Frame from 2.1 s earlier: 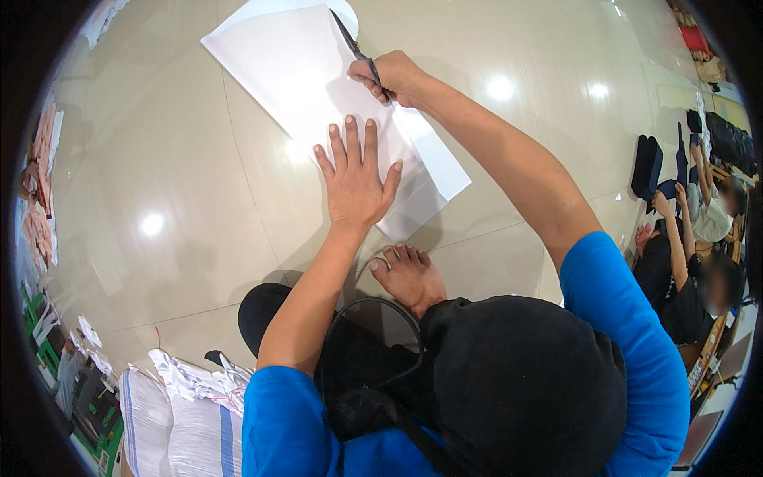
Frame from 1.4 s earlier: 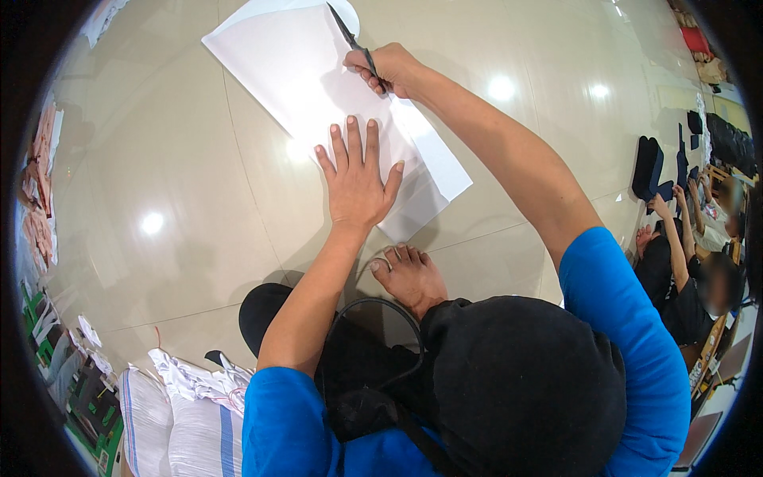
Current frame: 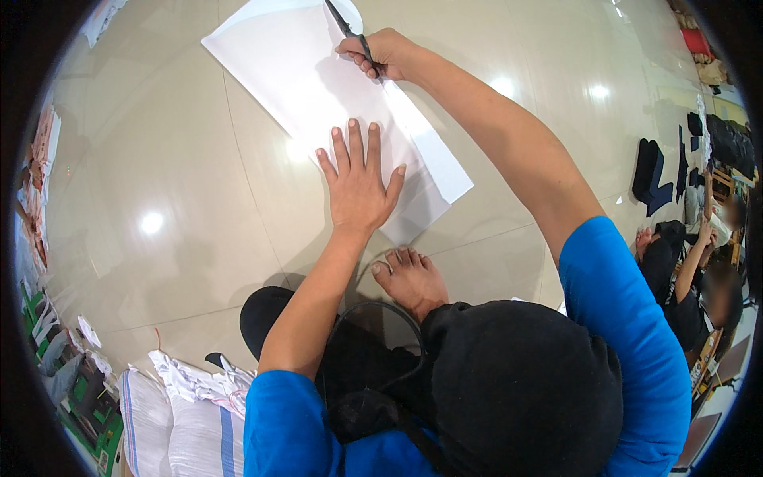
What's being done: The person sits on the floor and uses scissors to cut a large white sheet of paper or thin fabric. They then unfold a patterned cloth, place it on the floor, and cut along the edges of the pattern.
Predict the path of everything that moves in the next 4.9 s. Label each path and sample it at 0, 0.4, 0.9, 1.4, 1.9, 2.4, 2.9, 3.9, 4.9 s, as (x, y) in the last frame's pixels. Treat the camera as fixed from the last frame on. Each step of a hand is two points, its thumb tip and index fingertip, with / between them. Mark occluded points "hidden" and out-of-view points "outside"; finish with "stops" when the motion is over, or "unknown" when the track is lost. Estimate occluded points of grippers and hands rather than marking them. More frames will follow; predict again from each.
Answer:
black tailor's scissors: (352, 35) (388, 31) (423, 53) (461, 186) (462, 183) (465, 180) (483, 184) (488, 206) (488, 206)
pale pink fabric panel: (329, 110) (327, 106) (322, 119) (289, 141) (297, 158) (291, 157) stops
white fabric offcut strip: (412, 125) (402, 110) (399, 102) (408, 127) (412, 155) stops
left hand: (399, 167)/(371, 126) (405, 185)/(388, 141) (352, 234)/(362, 219) (225, 274)/(229, 270) (271, 204)/(252, 167) (345, 145)/(321, 113) (363, 145)/(360, 141) (364, 139)/(359, 135) (349, 127)/(326, 89)
right hand: (332, 49)/(350, 55) (382, 49)/(410, 55) (422, 81)/(452, 84) (460, 211)/(479, 216) (455, 210)/(475, 218) (456, 205)/(476, 215) (474, 211)/(498, 210) (398, 129)/(394, 123) (412, 131)/(396, 121)

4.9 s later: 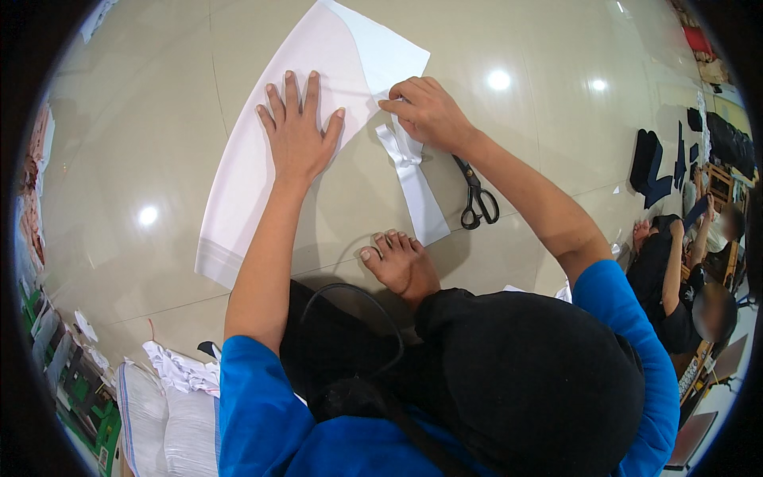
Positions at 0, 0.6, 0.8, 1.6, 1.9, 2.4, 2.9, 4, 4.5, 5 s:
black tailor's scissors: (472, 180) (472, 180) (472, 180) (471, 178) (469, 178) (473, 181) (442, 174) (397, 157) stops
white fabric offcut strip: (402, 143) (406, 129) stops
left hand: (338, 111)/(314, 74) (359, 109)/(355, 74) (359, 108)/(354, 71) (372, 80)/(360, 43) (321, 71)/(294, 41) (311, 93)/(274, 67) (311, 92)/(275, 66) unknown
right hand: (401, 115)/(385, 105) (394, 159)/(388, 136) (395, 160)/(392, 137) (465, 225)/(476, 209) (469, 224)/(483, 205) (484, 223)/(484, 212) (451, 202)/(454, 212) (404, 184)/(418, 197) (407, 180)/(421, 193) (414, 183)/(424, 194)

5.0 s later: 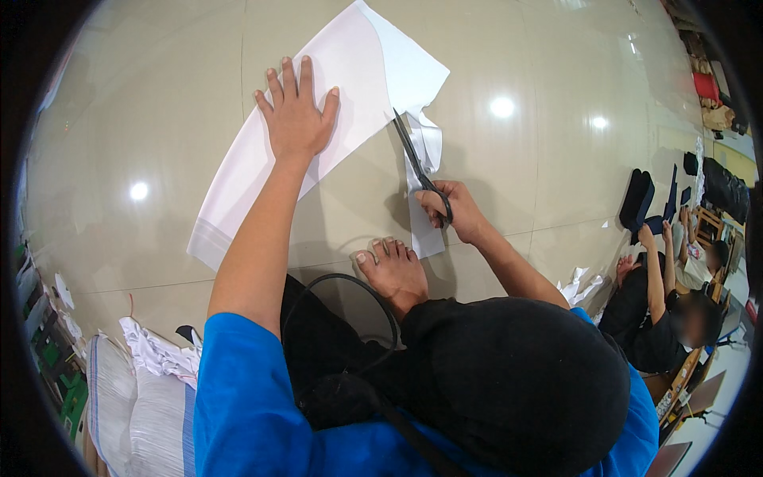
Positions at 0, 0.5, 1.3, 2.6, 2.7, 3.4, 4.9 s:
black tailor's scissors: (416, 165) (415, 166) (414, 166) (413, 169) (413, 170) (407, 158) (398, 150)
right hand: (417, 194)/(424, 206) (416, 195)/(423, 206) (415, 195)/(421, 206) (414, 201)/(422, 211) (414, 202)/(422, 212) (406, 189)/(414, 201) (394, 182)/(401, 196)

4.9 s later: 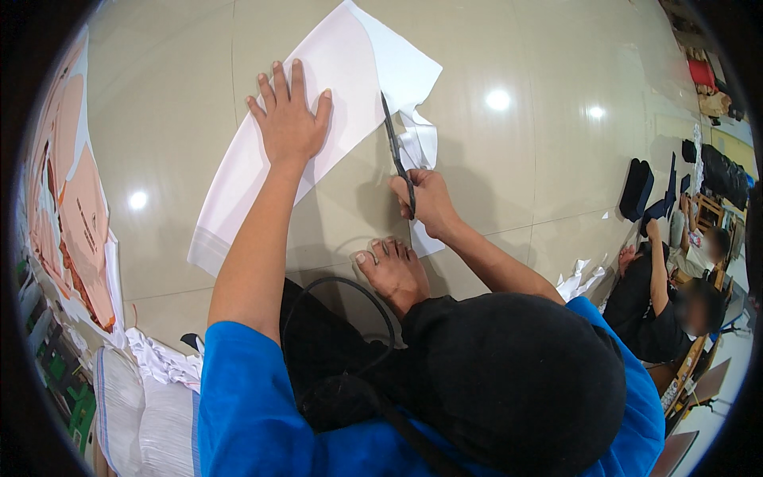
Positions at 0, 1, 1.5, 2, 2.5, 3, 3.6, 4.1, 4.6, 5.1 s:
black tailor's scissors: (395, 149) (389, 129) (387, 125) (386, 117) (386, 114) (386, 103) (387, 100) (388, 92) (388, 92) (390, 83)
right hand: (392, 181)/(399, 195) (383, 161)/(391, 176) (380, 157)/(385, 173) (379, 148)/(388, 166) (379, 145)/(389, 161) (378, 133)/(391, 150) (381, 130)/(395, 145) (382, 119)/(398, 135) (382, 120)/(398, 136) (383, 108)/(400, 123)

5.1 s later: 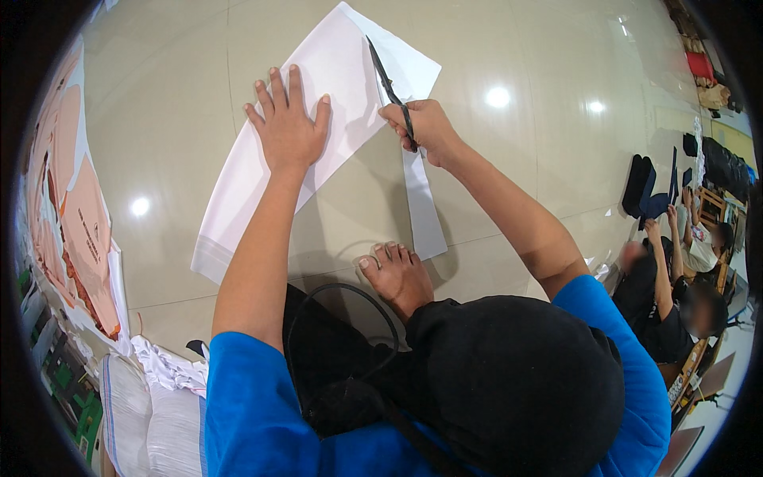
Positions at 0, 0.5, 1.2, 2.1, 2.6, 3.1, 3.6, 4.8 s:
black tailor's scissors: (387, 86) (390, 84) (387, 74) (389, 71) (388, 61) (387, 54) (387, 52) (384, 39)
right hand: (381, 112)/(399, 126) (387, 113)/(407, 124) (391, 104)/(409, 112) (390, 99)/(410, 110) (390, 87)/(407, 97) (389, 79)/(406, 90) (392, 78)/(410, 87) (393, 62)/(410, 70)

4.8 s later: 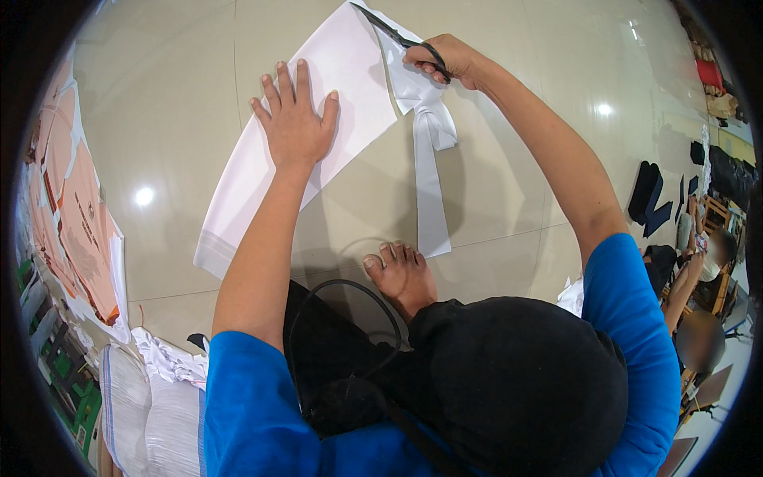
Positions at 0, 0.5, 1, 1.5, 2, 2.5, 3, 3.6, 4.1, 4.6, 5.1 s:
pale pink fabric panel: (293, 136) (293, 136) (293, 136) (293, 136) (293, 136) (293, 136) (297, 138) (290, 140) (322, 185) hidden hidden
right hand: (403, 59)/(420, 67) (401, 52)/(418, 61) (402, 50)/(419, 56) (402, 45)/(419, 52) (406, 43)/(423, 48) (415, 39)/(427, 46) (392, 70)/(411, 57) (370, 254)/(365, 235) (373, 250)/(370, 236) (375, 234)/(377, 222) (376, 237)/(380, 219)

